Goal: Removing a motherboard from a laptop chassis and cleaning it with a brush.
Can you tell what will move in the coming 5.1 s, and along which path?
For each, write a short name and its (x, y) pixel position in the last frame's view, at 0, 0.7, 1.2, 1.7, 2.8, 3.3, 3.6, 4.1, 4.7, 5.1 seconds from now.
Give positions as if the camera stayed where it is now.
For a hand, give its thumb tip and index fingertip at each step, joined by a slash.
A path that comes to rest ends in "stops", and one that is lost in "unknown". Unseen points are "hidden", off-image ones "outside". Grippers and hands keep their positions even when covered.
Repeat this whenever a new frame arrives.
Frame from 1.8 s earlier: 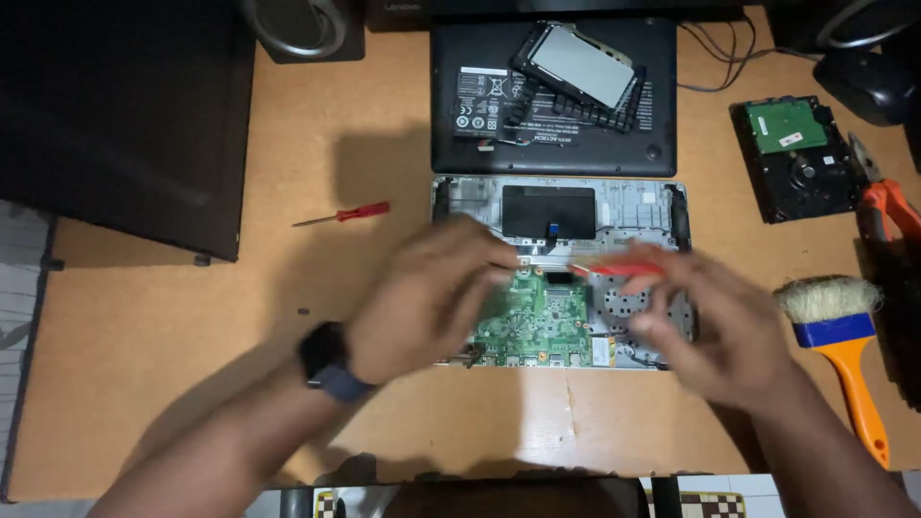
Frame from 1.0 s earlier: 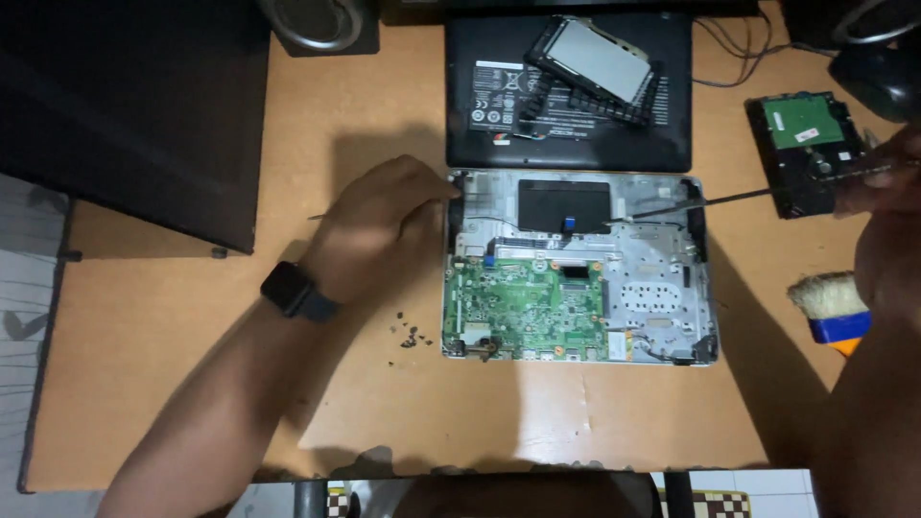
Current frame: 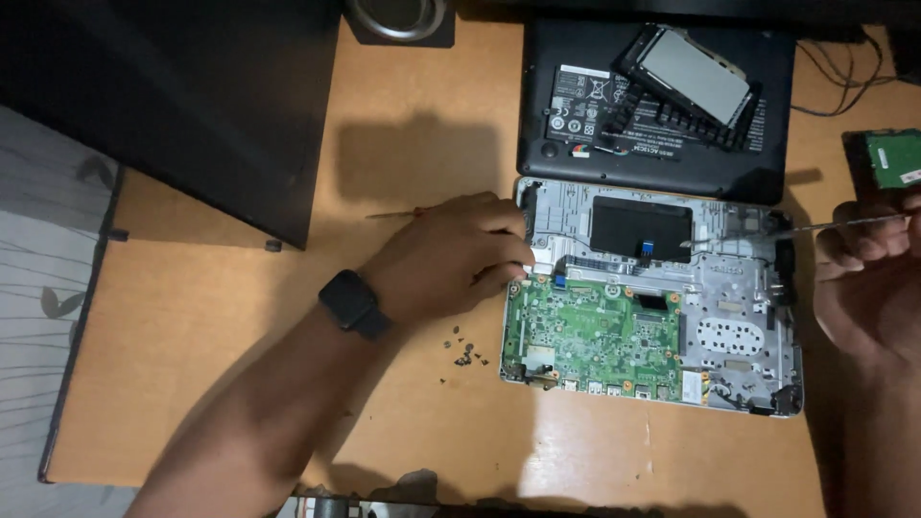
long red-handled screwdriver: (842, 224) (847, 238) (836, 238) (835, 261) (861, 317) (804, 339) (792, 339) stops
left hand: (526, 264)/(520, 274) (551, 267)/(548, 263) (548, 286)/(532, 275) (563, 308)/(542, 284) (558, 309)/(543, 278) (555, 296)/(542, 276) (556, 296)/(539, 279) (554, 302)/(546, 274) (498, 367)/(526, 279) (500, 379)/(531, 279)
right hand: (920, 219)/(907, 209) outside/(908, 201) (911, 224)/(897, 208) (900, 253)/(880, 249) (866, 320)/(838, 319) (841, 338)/(796, 325) (842, 331)/(790, 330) (851, 325)/(805, 329) (842, 329)/(806, 330) (827, 326)/(804, 332)

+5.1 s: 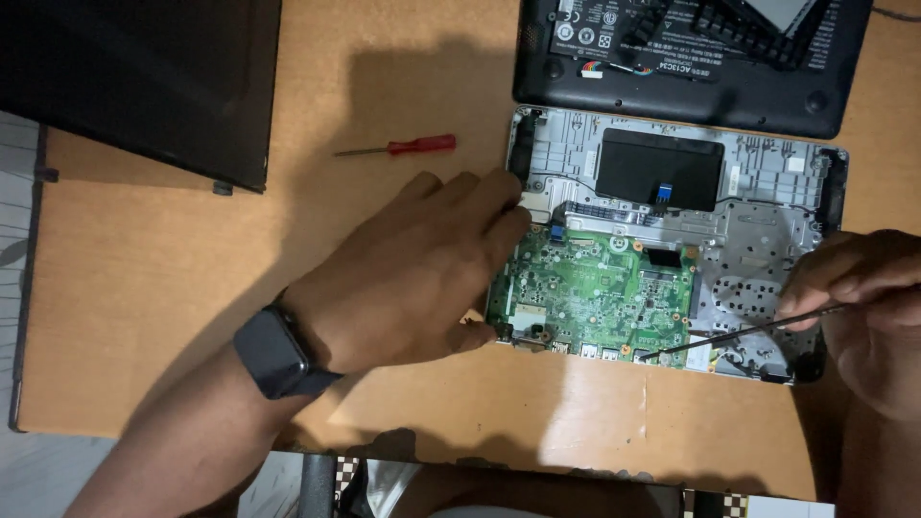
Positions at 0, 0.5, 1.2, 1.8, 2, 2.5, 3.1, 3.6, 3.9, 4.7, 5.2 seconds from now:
long red-handled screwdriver: (835, 309) (838, 305) (860, 293) (890, 272) (906, 275) (889, 270) (875, 275) (876, 271) (871, 266) (905, 243) (905, 246)
left hand: (485, 342)/(524, 228) (480, 347)/(516, 240) (490, 337)/(515, 236) (501, 340)/(536, 219) (503, 340)/(536, 219) (494, 338)/(515, 231) (498, 272)/(516, 239) (495, 230)/(501, 230) (523, 220)/(527, 215) (511, 200)/(510, 222) (514, 205)/(519, 217)
right hand: (880, 290)/(848, 296) (908, 304)/(843, 293) (895, 297)/(830, 285) (886, 288)/(837, 275) (902, 286)/(858, 271) (892, 282)/(847, 269) (885, 282)/(838, 272) (883, 280)/(830, 267) (869, 278)/(820, 265) (867, 265)/(824, 253) (860, 269)/(814, 259)

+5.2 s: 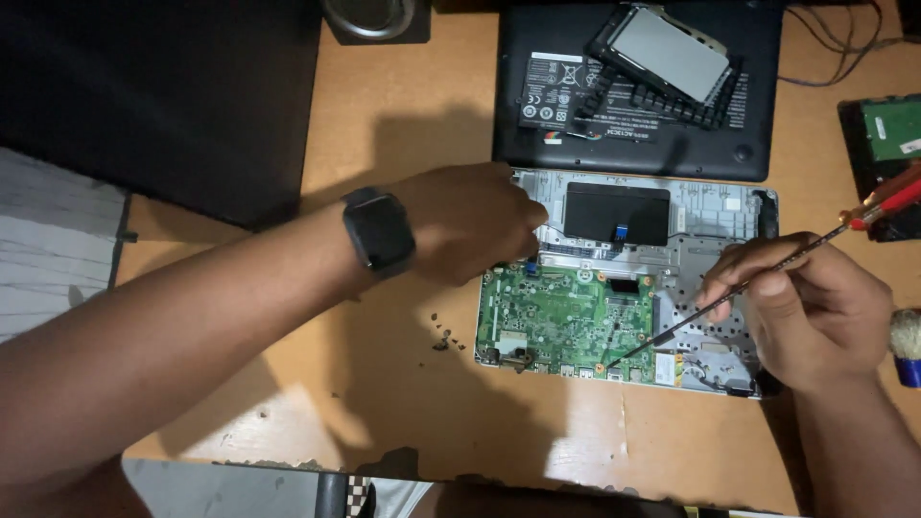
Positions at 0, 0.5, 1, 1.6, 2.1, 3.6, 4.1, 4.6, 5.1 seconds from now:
green laptop motherboard: (566, 321) (566, 321) (566, 321) (566, 321) (566, 321) (569, 318) (576, 320) (581, 332) (574, 317)
long red-handled screwdriver: (789, 260) (788, 262) (784, 251) (784, 252) (787, 252) (811, 246) (816, 243) (832, 238) (868, 248)
left hand: (489, 245)/(497, 255) (482, 226)/(473, 249) (496, 256)/(499, 255) (503, 253)/(483, 260) (500, 266)/(492, 273) (491, 370)/(511, 267) (496, 371)/(519, 266) (520, 325)/(523, 269) (518, 307)/(523, 257)
right hand: (756, 280)/(730, 276) (756, 280)/(732, 276) (748, 274)/(723, 273) (747, 275)/(723, 271) (744, 277)/(719, 276) (778, 266)/(743, 268) (780, 266)/(747, 267) (790, 263)/(757, 269) (821, 270)/(780, 279)

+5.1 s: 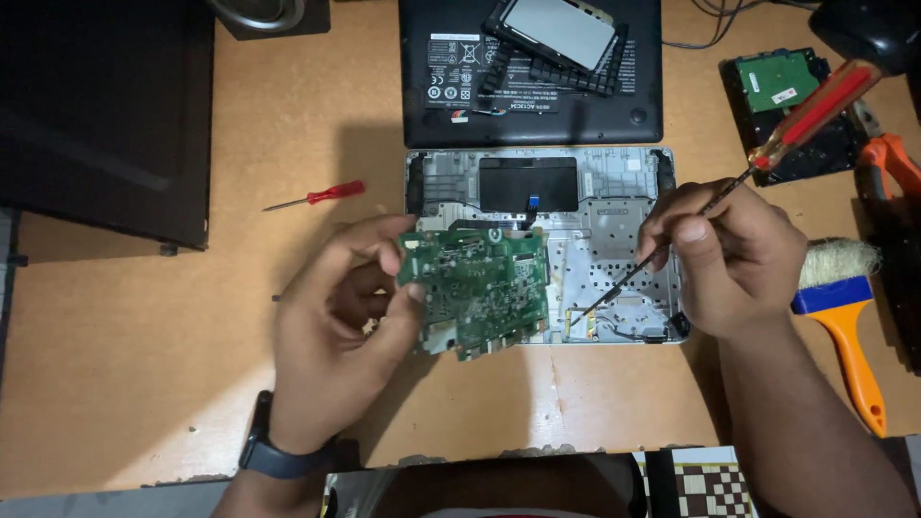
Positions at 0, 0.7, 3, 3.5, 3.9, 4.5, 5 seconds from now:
green laptop motherboard: (473, 289) (268, 350) (209, 365) (240, 339) stops
long red-handled screwdriver: (722, 193) (693, 232) (697, 246) (683, 246) (720, 225) (782, 202) (785, 236)
left hand: (415, 285)/(415, 235) (149, 388)/(116, 331) (252, 444)/(149, 402) (297, 420)/(178, 372) (382, 417)/(316, 343) (517, 365)/(506, 316) (513, 352)/(500, 308)
right hand: (685, 218)/(659, 232) (710, 213)/(681, 219) (739, 286)/(693, 220) (715, 225)/(680, 218) (771, 185)/(747, 184) (844, 149)/(820, 164) (833, 185)/(810, 213)

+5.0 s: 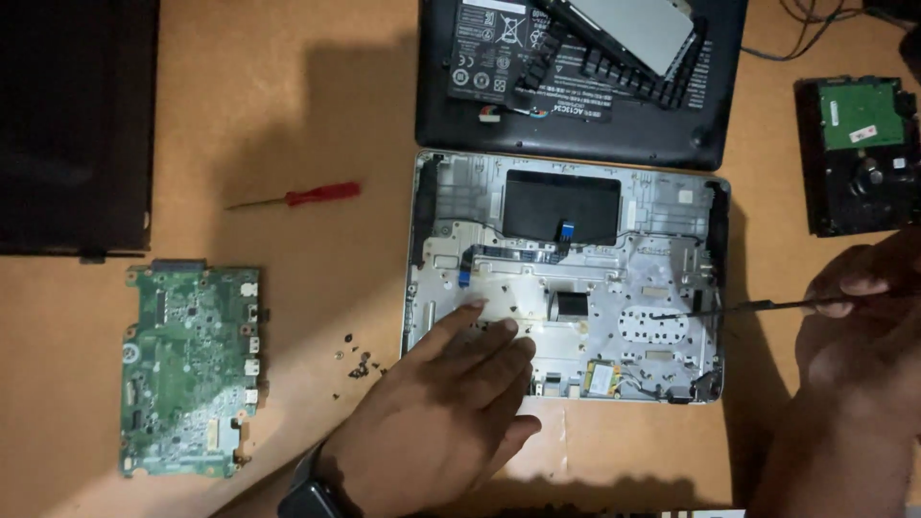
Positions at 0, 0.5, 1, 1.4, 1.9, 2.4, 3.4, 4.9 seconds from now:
green laptop motherboard: (191, 370) (191, 370) (191, 370) (191, 370) (192, 378) (188, 396) (119, 452) (552, 281)
long red-handled screwdriver: (835, 299) (895, 283) (881, 298) (853, 371) (854, 361) stops
left hand: (536, 431)/(522, 370) (538, 435)/(518, 379) (529, 490)/(533, 440) outside/(170, 509) (150, 468)/(160, 413) (165, 472)/(160, 423) outside (468, 314)/(483, 280)
right hand: (918, 263)/(876, 286) outside (802, 219)/(811, 234) (767, 272)/(782, 274) (764, 277)/(780, 289) (750, 282)/(786, 291) (862, 215)/(885, 198) (690, 318)/(696, 316)

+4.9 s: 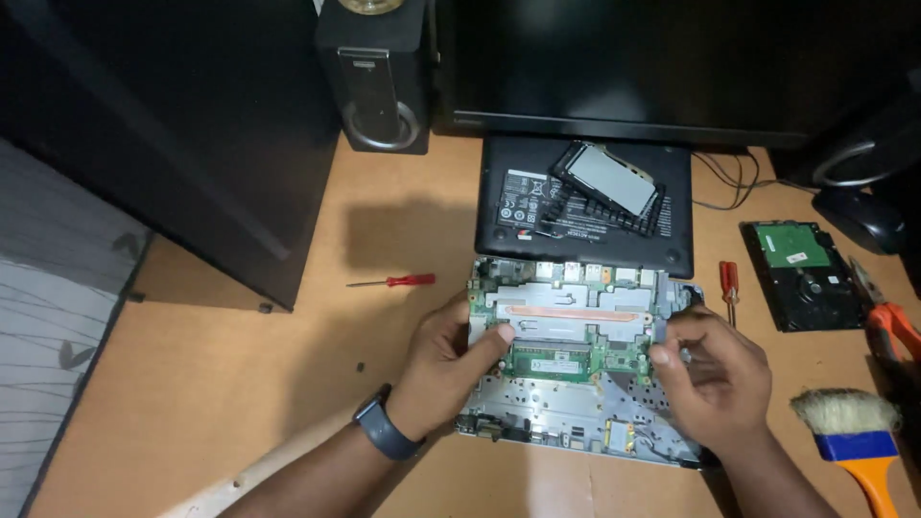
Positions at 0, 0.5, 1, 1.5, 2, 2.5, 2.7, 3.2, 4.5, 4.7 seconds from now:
green laptop motherboard: (564, 322) (588, 321) (568, 334) (534, 329) (543, 316) (563, 324) (575, 330) (589, 340) (569, 339) (578, 334)
paintbrush with orange handle: (862, 462) (862, 462) (862, 462) (862, 462) (871, 455) (863, 462) (862, 458) outside (751, 365) (670, 438)
left hand: (510, 328)/(519, 310) (519, 336)/(464, 356) (512, 332)/(541, 322) (521, 352)/(536, 351) (533, 342)/(540, 312) (539, 354)/(561, 314) (539, 366)/(570, 321) (536, 376)/(574, 331) (490, 394)/(561, 332) (492, 393)/(560, 335)
right hand: (656, 345)/(664, 349) (678, 341)/(681, 344) (658, 353)/(671, 369) (719, 332)/(702, 324) (863, 494)/(882, 474) (843, 488)/(873, 491) (882, 513)/(888, 499) (735, 395)/(730, 359) (840, 454)/(813, 429) (793, 487)/(745, 480)

